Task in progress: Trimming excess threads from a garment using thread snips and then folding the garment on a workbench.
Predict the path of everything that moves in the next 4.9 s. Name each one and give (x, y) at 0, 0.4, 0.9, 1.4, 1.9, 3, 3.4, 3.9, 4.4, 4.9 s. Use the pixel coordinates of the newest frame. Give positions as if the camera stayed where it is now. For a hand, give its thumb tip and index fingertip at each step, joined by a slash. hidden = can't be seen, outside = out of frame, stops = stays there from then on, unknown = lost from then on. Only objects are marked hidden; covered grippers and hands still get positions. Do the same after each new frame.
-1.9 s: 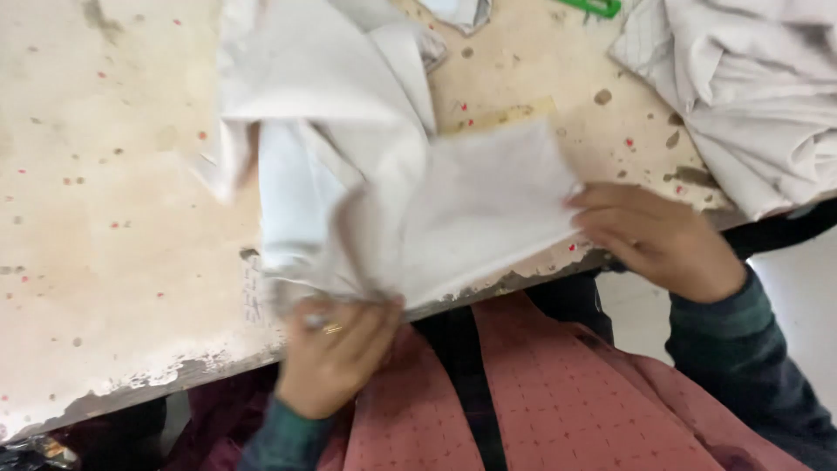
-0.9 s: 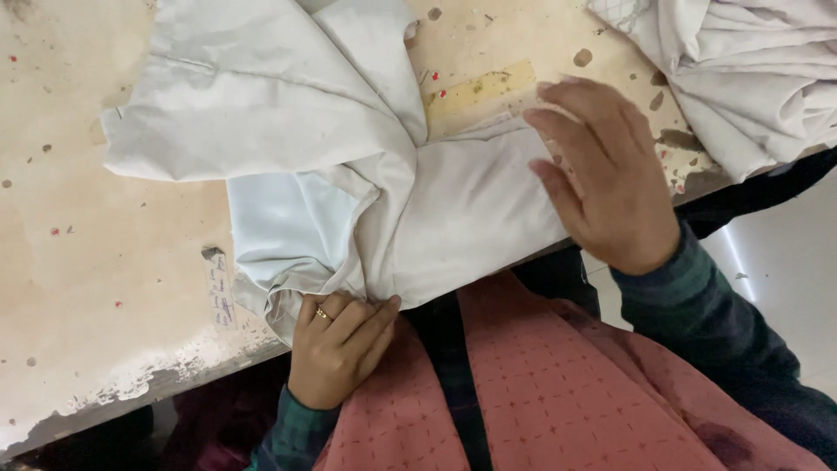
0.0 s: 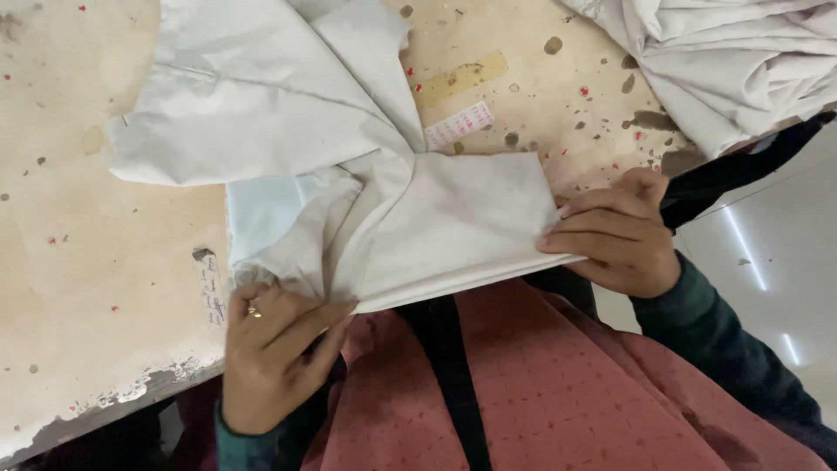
off-white short-sleeved garment with pale blue lining: (366, 154) (380, 164) (342, 152) (351, 140) (345, 153) (324, 159) (326, 171) (322, 138) (341, 174) (329, 165)
left hand: (343, 312)/(347, 306) (293, 320)/(295, 323) (324, 298)/(322, 288) (273, 292)/(275, 291) (241, 302)/(249, 299) (300, 289)/(307, 287) (266, 304)/(275, 297) (236, 307)/(232, 313) (424, 265)/(452, 245) (472, 234)/(475, 194)
right hand: (549, 241)/(540, 242) (584, 259)/(580, 240) (636, 146)/(627, 132) (559, 200)/(580, 182) (545, 211)/(556, 184) (365, 349)/(322, 237) (495, 178)/(492, 175) (580, 122)/(554, 128) (501, 199)/(497, 156) (504, 219)/(500, 214)

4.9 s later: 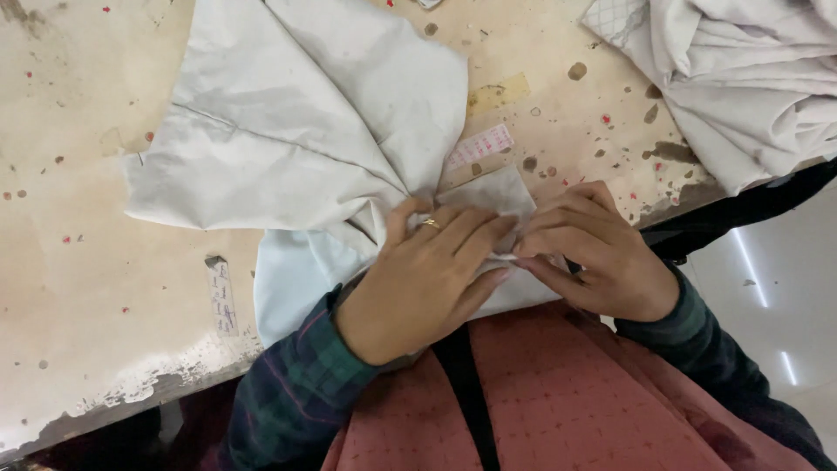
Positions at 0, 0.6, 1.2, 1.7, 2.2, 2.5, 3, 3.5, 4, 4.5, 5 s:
off-white short-sleeved garment with pale blue lining: (353, 190) (350, 187) (349, 186) (346, 188) (372, 149) (399, 177) (403, 160) (397, 174) (402, 150) (405, 145) (410, 146)
left hand: (492, 266)/(499, 227) (510, 238)/(504, 239) (524, 241)/(482, 238) (526, 230)/(483, 236) (475, 231)/(445, 253) (471, 269)/(448, 296) (440, 215)/(429, 216) (414, 201)/(396, 210) (426, 126)/(417, 122) (538, 254)/(563, 188) (551, 245)/(562, 194)
right hand: (524, 251)/(522, 248) (516, 194)/(516, 188) (540, 242)/(537, 230) (525, 272)/(534, 232) (584, 263)/(618, 246) (596, 261)/(634, 248) (596, 230)/(637, 220) (603, 214)/(640, 209) (544, 136)/(550, 124) (554, 134)/(558, 113) (545, 136)/(557, 112)

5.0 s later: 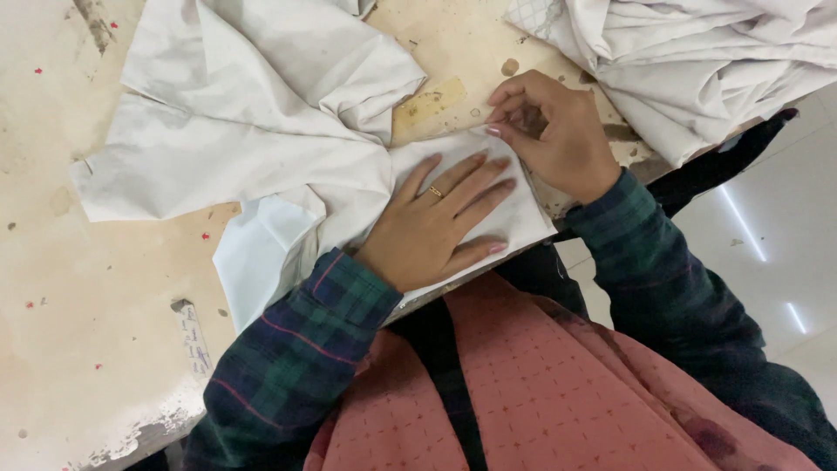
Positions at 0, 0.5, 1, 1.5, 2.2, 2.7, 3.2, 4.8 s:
off-white short-sleeved garment with pale blue lining: (351, 157) (350, 156) (357, 158) (359, 159) (365, 164) (371, 168) (365, 165) (319, 169)
left hand: (504, 236)/(507, 183) (513, 233)/(494, 153) (526, 250)/(498, 149) (524, 253)/(504, 148) (553, 304)/(527, 201) (543, 246)/(543, 261) (456, 251)/(471, 252) (271, 301)/(281, 291)
right hand: (486, 128)/(492, 103) (512, 152)/(501, 146) (552, 237)/(529, 217) (562, 248)/(541, 221) (560, 244)/(542, 236) (552, 262)/(557, 248) (575, 219)/(570, 216) (591, 148)/(595, 135)

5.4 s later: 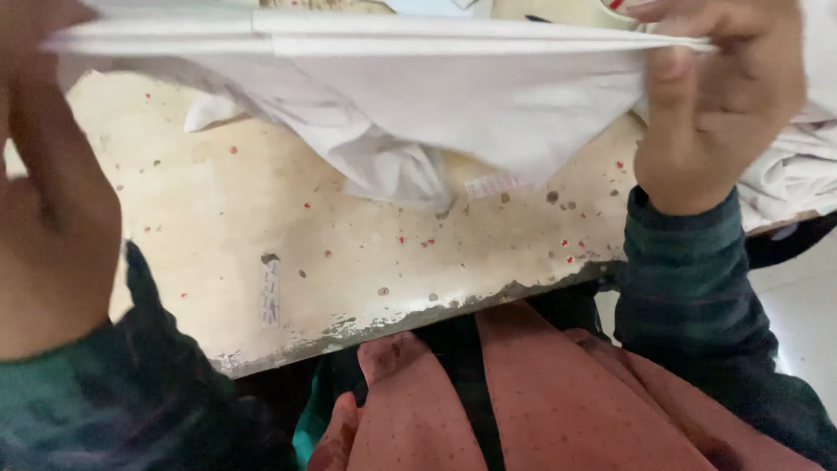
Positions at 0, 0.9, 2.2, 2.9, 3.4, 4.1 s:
off-white short-sleeved garment with pale blue lining: (392, 85) (382, 121) (376, 131) (366, 138) stops
right hand: (677, 53)/(667, 36) (549, 116)/(548, 116) (569, 111)/(573, 112) (520, 187)/(525, 193) (552, 153)/(560, 147) (510, 174)/(509, 131)

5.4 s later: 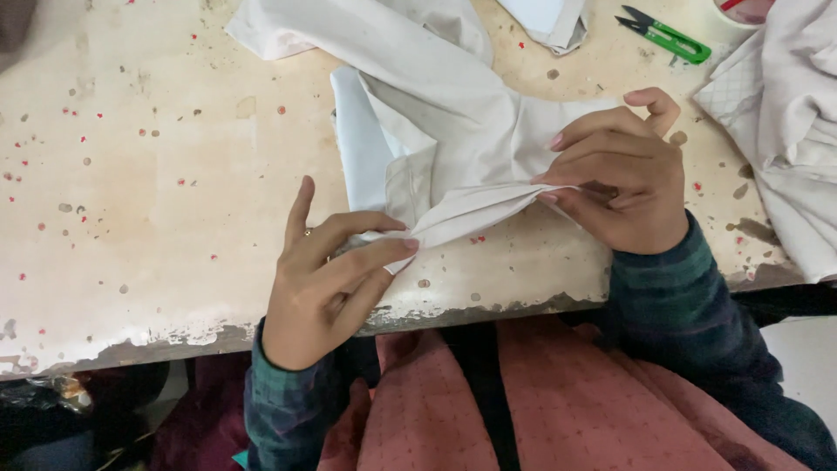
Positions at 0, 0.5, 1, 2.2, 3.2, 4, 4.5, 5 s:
left hand: (394, 257)/(410, 248) (397, 267)/(383, 274) (373, 263)/(338, 293) (343, 250)/(366, 251) (331, 253)/(353, 265) (336, 252)/(355, 259) (329, 258)/(348, 263) (348, 245)/(351, 236)
right hand: (537, 183)/(544, 190) (547, 178)/(547, 189) (551, 184)/(545, 195) (531, 228)/(519, 226) (537, 303)/(530, 221) (543, 231)/(520, 226) (535, 326)/(536, 224) (487, 231)/(499, 235)

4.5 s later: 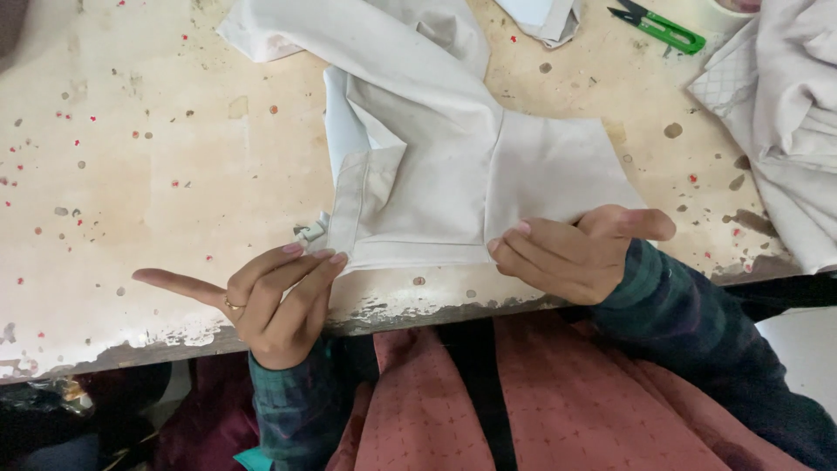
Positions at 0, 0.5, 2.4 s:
off-white short-sleeved garment with pale blue lining: (445, 137) (445, 137) (368, 167)
left hand: (321, 258)/(341, 262) (342, 244)/(344, 235) (128, 345)/(152, 322)
right hand: (533, 323)/(531, 220) (482, 228)/(493, 232) (609, 110)/(589, 107)

